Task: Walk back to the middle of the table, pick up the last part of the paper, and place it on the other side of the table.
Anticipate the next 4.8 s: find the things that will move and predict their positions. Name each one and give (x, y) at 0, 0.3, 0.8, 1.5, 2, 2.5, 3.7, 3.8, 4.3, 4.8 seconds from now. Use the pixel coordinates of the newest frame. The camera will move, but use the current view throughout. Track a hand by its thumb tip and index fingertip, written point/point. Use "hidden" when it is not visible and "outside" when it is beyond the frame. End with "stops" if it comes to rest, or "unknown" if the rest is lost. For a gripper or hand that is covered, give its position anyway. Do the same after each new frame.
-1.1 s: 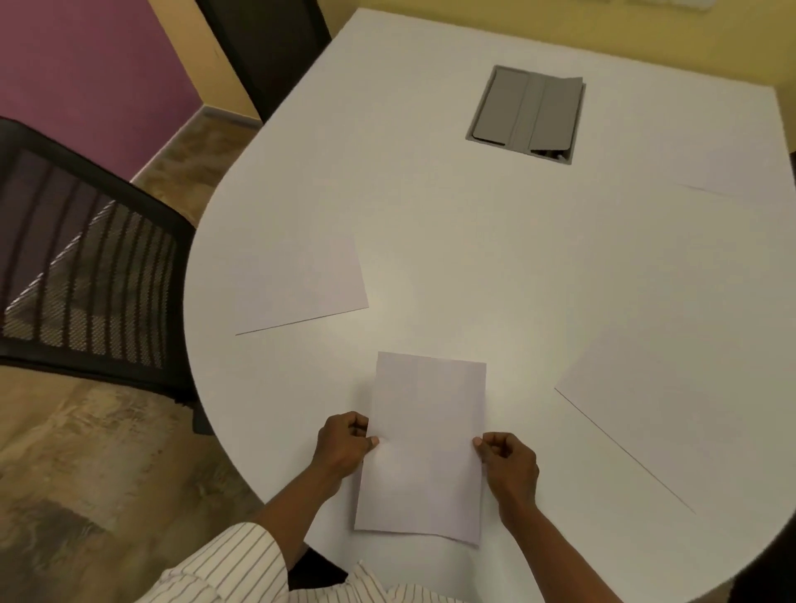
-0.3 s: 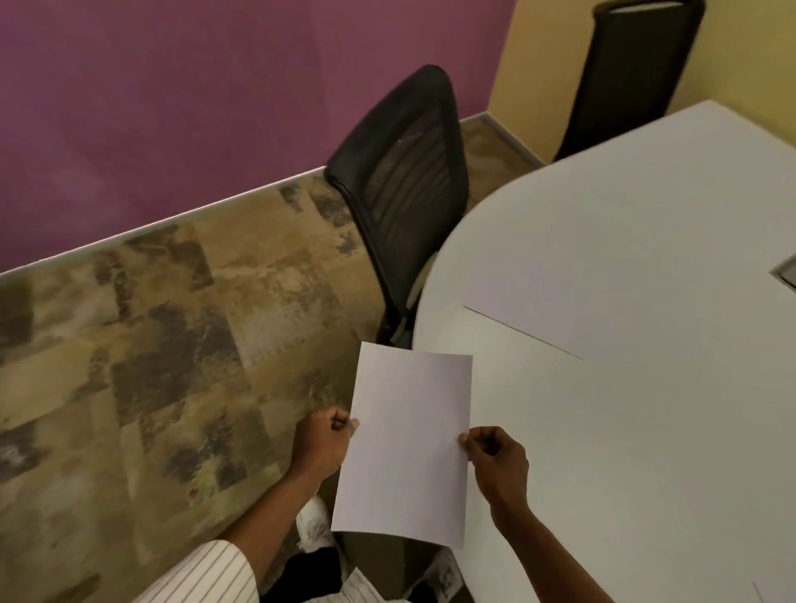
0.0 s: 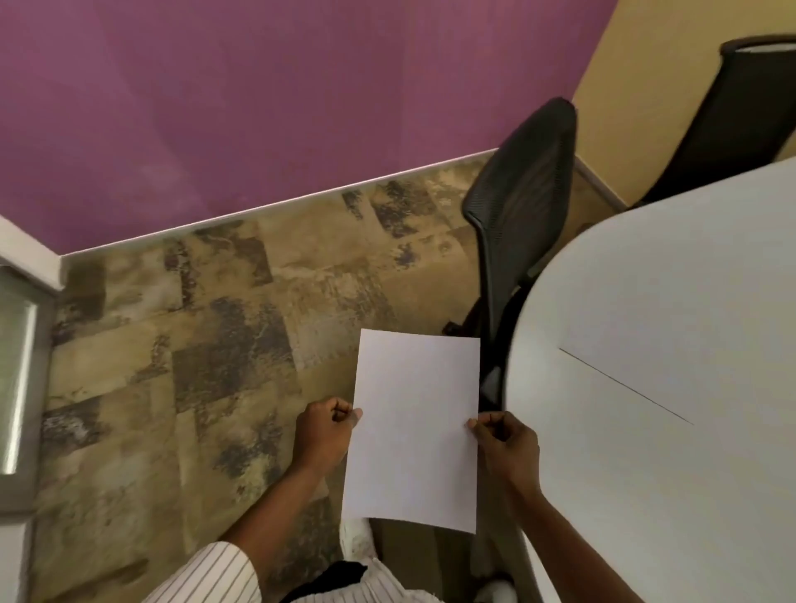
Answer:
white sheet of paper: (414, 426) (352, 356) (332, 245) (387, 155) (412, 97) (466, 89) (664, 86) (680, 89) (771, 131) outside
left hand: (359, 409)/(356, 422) (294, 345)/(291, 355) (280, 237)/(276, 245) (355, 134)/(352, 137) (396, 68)/(391, 72) (456, 62)/(451, 64) (675, 61)/(669, 62) (697, 62)/(691, 63) outside/(795, 107) outside
right hand: (470, 421)/(473, 426) (406, 346)/(408, 349) (378, 229)/(377, 232) (423, 154)/(421, 159) (442, 104)/(437, 105) (494, 96)/(490, 99) (674, 103)/(669, 106) (690, 107)/(685, 111) (773, 153)/(767, 151) outside

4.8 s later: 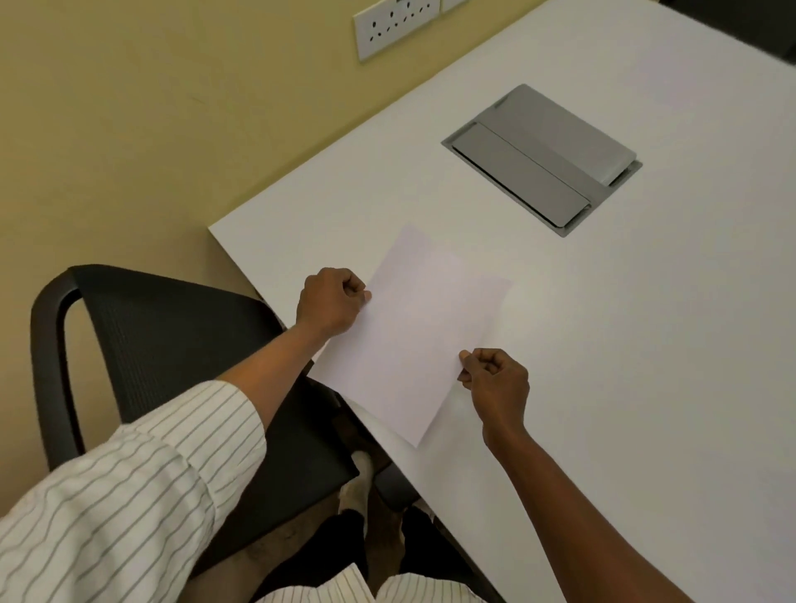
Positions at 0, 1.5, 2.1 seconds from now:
white sheet of paper: (412, 332) (400, 310) (398, 312)
left hand: (366, 293)/(359, 296) (379, 277)/(373, 271) (376, 275)/(367, 270)
right hand: (465, 354)/(466, 361) (435, 336)/(455, 335) (436, 335)/(453, 335)

